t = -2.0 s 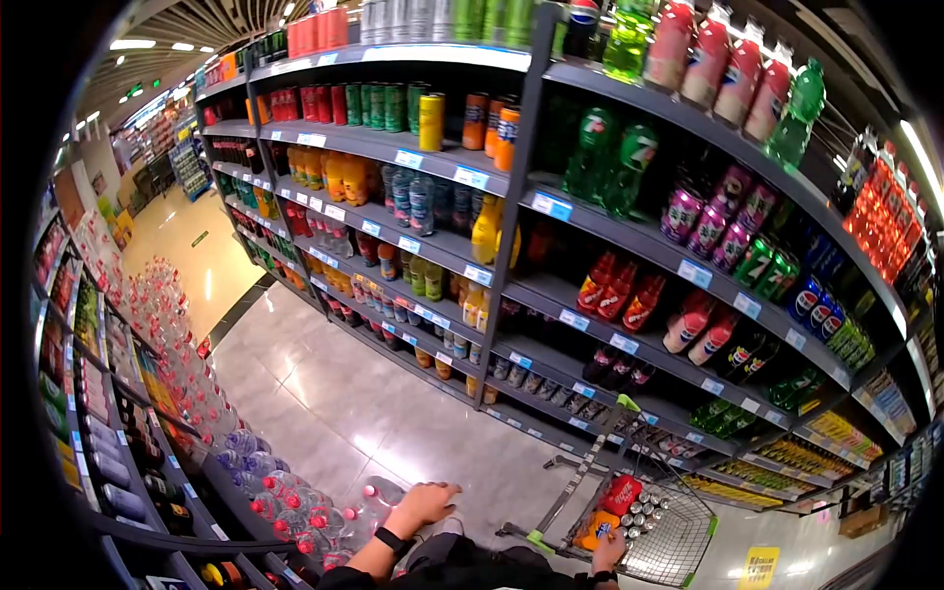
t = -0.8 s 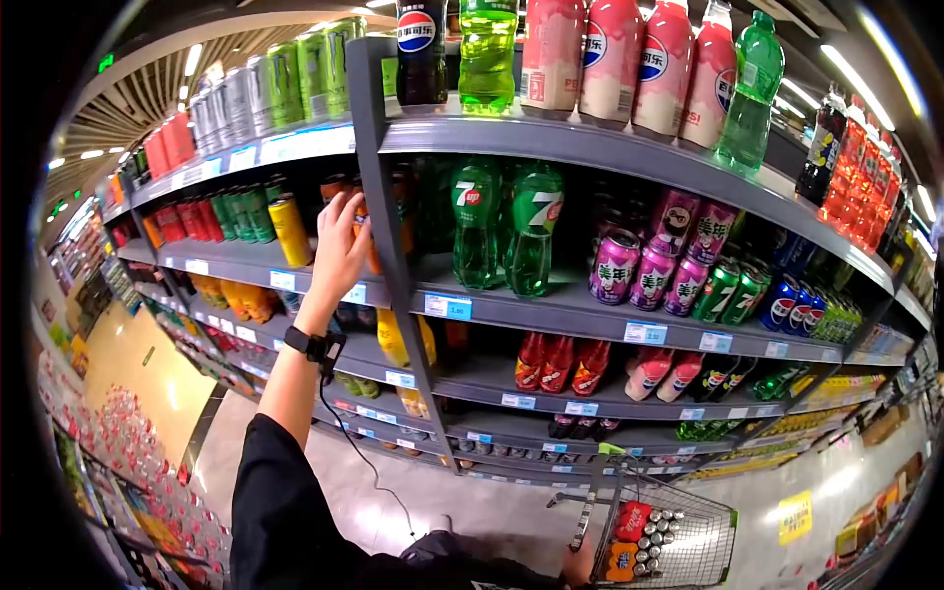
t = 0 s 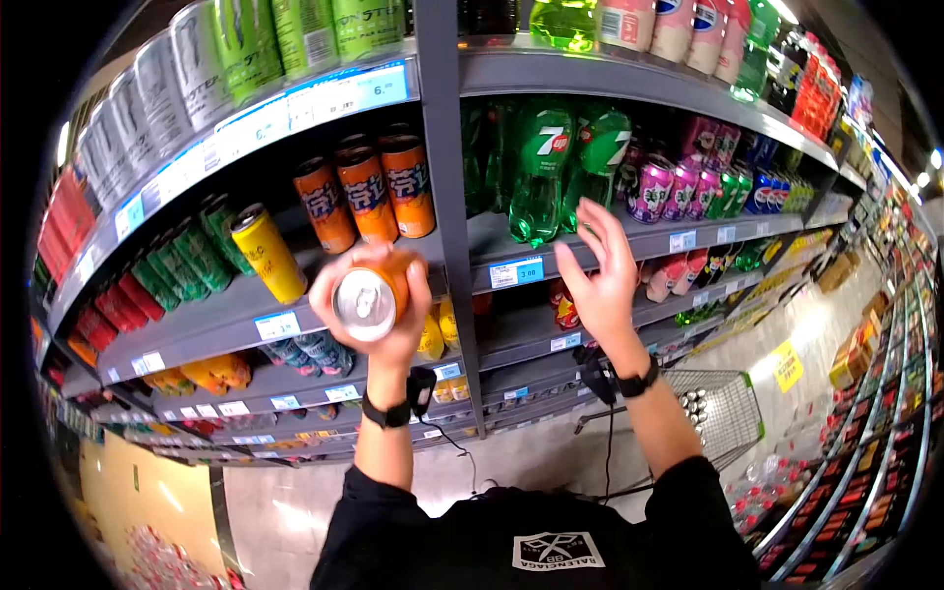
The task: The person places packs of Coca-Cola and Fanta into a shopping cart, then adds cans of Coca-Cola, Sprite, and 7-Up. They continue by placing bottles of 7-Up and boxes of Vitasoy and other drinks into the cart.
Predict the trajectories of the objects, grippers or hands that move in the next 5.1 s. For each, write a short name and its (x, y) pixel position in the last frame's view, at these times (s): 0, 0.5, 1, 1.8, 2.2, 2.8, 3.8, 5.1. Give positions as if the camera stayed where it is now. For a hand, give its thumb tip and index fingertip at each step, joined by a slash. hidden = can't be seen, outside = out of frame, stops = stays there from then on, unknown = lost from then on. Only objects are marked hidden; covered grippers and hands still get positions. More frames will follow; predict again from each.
orange Fanta can: (372, 294) (494, 441) (540, 435) (520, 443) (501, 452) (557, 460) (687, 476) (703, 483)
green 7-Up bottle: (541, 170) (549, 157) (542, 150) (488, 164) (573, 289) (649, 447) (774, 471) (722, 440)
left hand: (416, 263)/(345, 256) (529, 443)/(509, 415) (576, 436)/(562, 408) (547, 445)/(535, 418) (523, 455)/(512, 427) (590, 478)/(583, 445) (714, 482)/(710, 458) (738, 464)/(724, 451)
right hand: (562, 244)/(586, 201) (529, 194)/(578, 152) (535, 186)/(573, 150) (500, 198)/(532, 148) (529, 240)/(584, 229) (630, 462)/(656, 434) (766, 463)/(783, 464) (722, 444)/(726, 431)

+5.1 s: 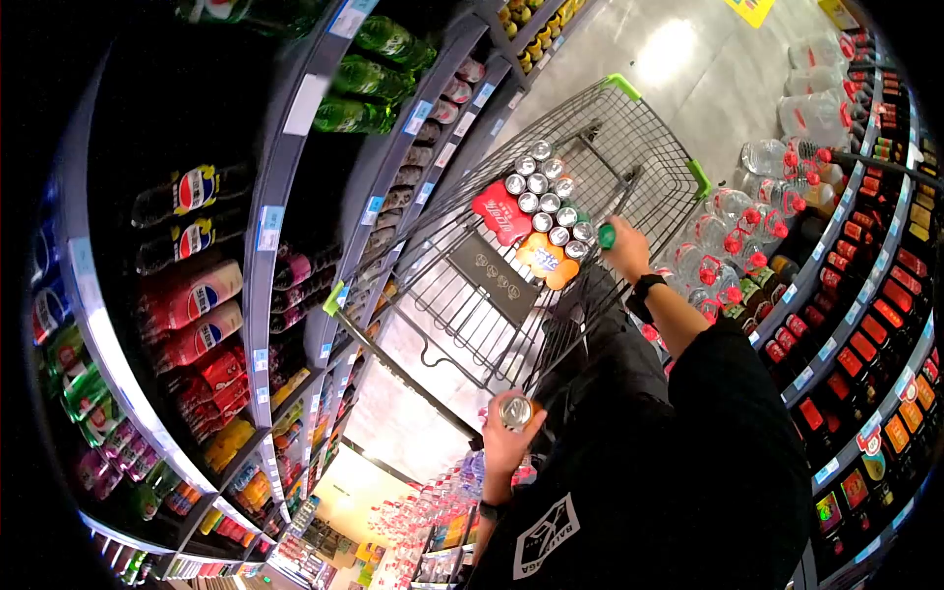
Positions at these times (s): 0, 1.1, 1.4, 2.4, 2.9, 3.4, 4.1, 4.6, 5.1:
orange Fanta can: (515, 412) (574, 243) (564, 260) (554, 266) stops
green 7-Up bottle: (606, 236) (605, 236) (600, 240) (570, 281) stops
purple Mirinda can: (140, 457) (140, 457) (140, 457) (140, 457) (140, 466) (156, 486) (389, 524) (614, 292) (560, 165)
left hand: (543, 410)/(512, 388) (585, 219)/(579, 200) (576, 251)/(569, 239) (343, 459)/(335, 454) (160, 505)/(148, 517) (164, 515)/(163, 529) (227, 552)/(204, 554) (107, 442)/(96, 433) (112, 462)/(110, 460)
right hand: (604, 249)/(608, 218) (604, 249)/(610, 221) (597, 255)/(602, 226) (558, 330)/(560, 320) (593, 344)/(595, 331) (584, 365)/(591, 348) (376, 543)/(360, 547) (595, 308)/(628, 276) (556, 171)/(565, 147)

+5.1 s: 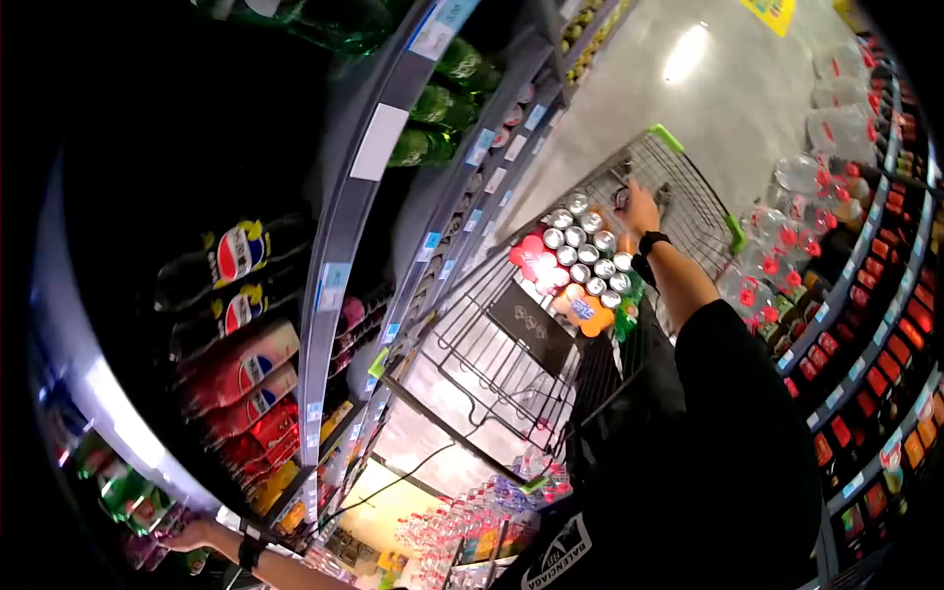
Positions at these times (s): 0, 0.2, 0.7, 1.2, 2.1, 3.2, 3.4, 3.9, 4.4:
purple Mirinda can: (622, 199) (597, 188) stops
purple Mirinda can: (147, 547) (167, 533) (173, 569) outside (604, 360) hidden hidden (608, 208) (608, 208)
purple Mirinda can: (136, 546) (136, 546) (136, 546) (136, 546) (136, 546) (136, 546) (136, 546) (136, 546) (150, 566)
left hand: (153, 522)/(148, 518) (149, 524)/(145, 522) (170, 547)/(169, 546) (202, 579)/(198, 577) (523, 440)/(507, 432) (452, 392)/(417, 406) (438, 394)/(415, 395) (182, 585)/(178, 583) (142, 566)/(148, 574)
right hand: (619, 207)/(628, 181) (596, 190)/(601, 171) (641, 248)/(651, 235) (691, 329)/(695, 311) (610, 345)/(621, 323) (647, 269)/(642, 268) (666, 286)/(663, 284) (710, 325)/(711, 315) (727, 347)/(729, 338)

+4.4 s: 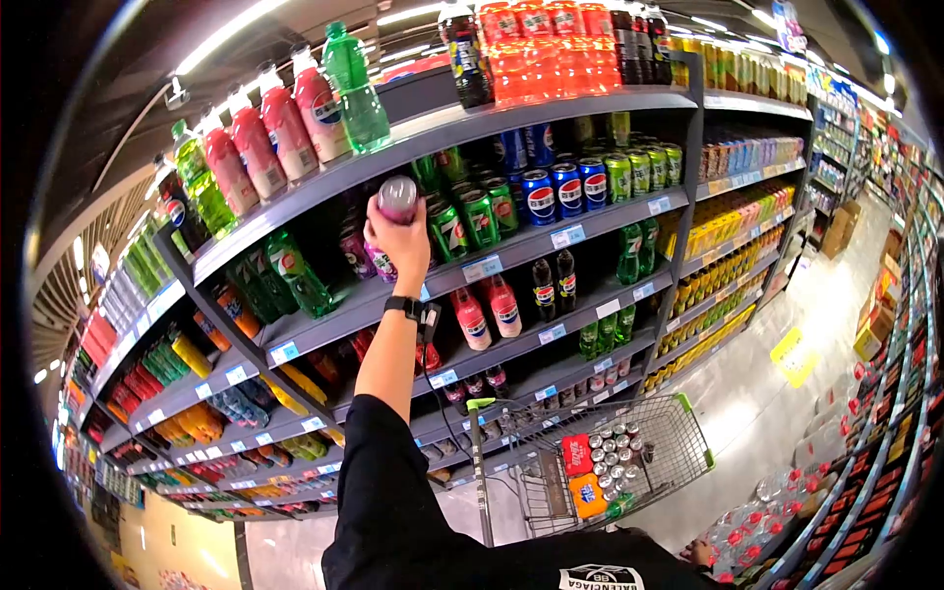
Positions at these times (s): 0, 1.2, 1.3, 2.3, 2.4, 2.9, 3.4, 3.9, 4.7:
purple Mirinda can: (397, 201) (618, 490) (622, 484) hidden hidden (640, 459) stops
green 7-Up can: (447, 230) (447, 230) (447, 230) (447, 230) (447, 230) (447, 230) (449, 227) (533, 276) (705, 402)
left hand: (422, 196)/(379, 190) (581, 509)/(574, 496) (576, 511)/(568, 497) (612, 526)/(598, 521) (608, 499)/(594, 493) (497, 268)/(472, 234) (472, 234)/(442, 211) (560, 282)/(525, 256) (501, 217)/(463, 197)
right hand: (693, 537)/(695, 535) (625, 474)/(629, 480) (631, 469)/(633, 477) (651, 467)/(649, 468) (656, 476)/(654, 479) (688, 458)/(688, 457) (689, 456)/(688, 454) (670, 423)/(671, 401) (685, 416)/(699, 390)

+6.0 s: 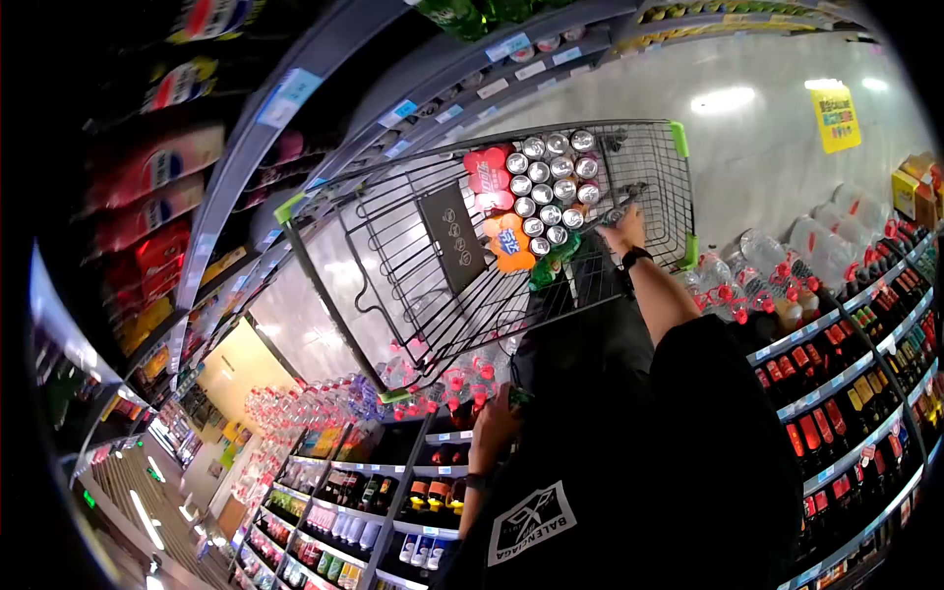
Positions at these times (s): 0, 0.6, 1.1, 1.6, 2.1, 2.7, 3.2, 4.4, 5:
green 7-Up can: (516, 398) (539, 372) (585, 275) (597, 232) (593, 234) stops
left hand: (522, 409)/(510, 385) (558, 381)/(532, 351) (556, 339)/(538, 309) (525, 355)/(515, 340) (491, 357)/(482, 339) (375, 334)/(347, 325) (365, 330)/(357, 329) (399, 443)/(357, 418) (415, 438)/(375, 416)
right hand: (600, 223)/(628, 202) (589, 248)/(589, 245) (579, 275)/(590, 251) (589, 231)/(613, 225) (588, 248)/(593, 254) unknown

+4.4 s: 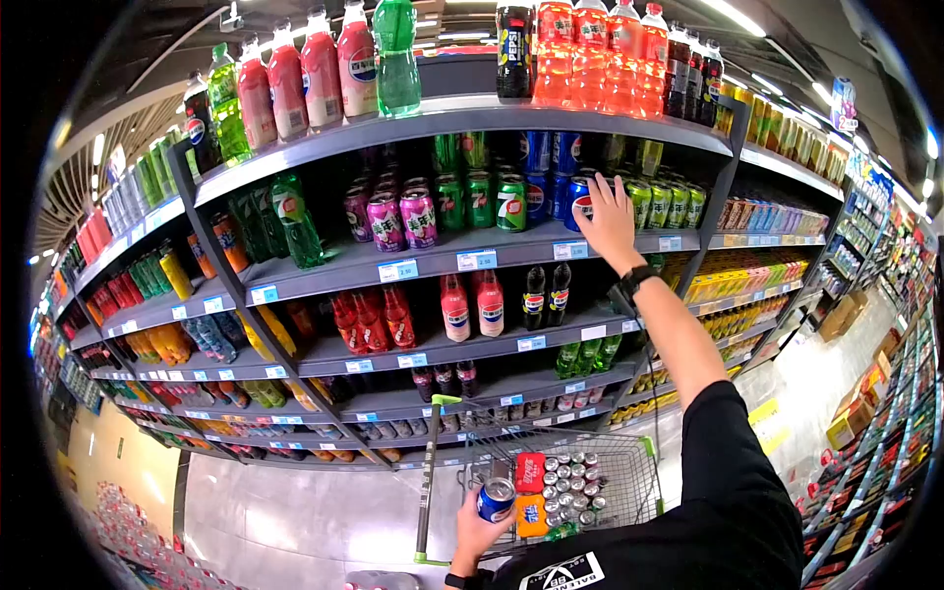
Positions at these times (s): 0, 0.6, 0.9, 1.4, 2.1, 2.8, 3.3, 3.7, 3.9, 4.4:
blue Pepsi can: (494, 500) (485, 523) (500, 513) (566, 514) (600, 549) (603, 532) (626, 457) (608, 472) stops
blue Pepsi can: (580, 204) (575, 225) (555, 427) (599, 482) (622, 464) (606, 458) stops
left hand: (516, 506)/(487, 486) (507, 529)/(478, 508) (519, 523)/(497, 501) (577, 529)/(559, 501) (612, 552)/(583, 550) (616, 537)/(593, 533) (599, 535)/(584, 525) (588, 546)/(575, 543) (585, 549)/(572, 545) (556, 530)/(544, 522)
right hand: (579, 207)/(592, 175) (561, 237)/(589, 209) (566, 418)/(587, 395) (605, 476)/(615, 450) (623, 457)/(625, 470) (603, 497)/(591, 502) (619, 462)/(628, 460) (600, 474)/(613, 470) (606, 485)/(614, 480) (651, 527)/(656, 525)

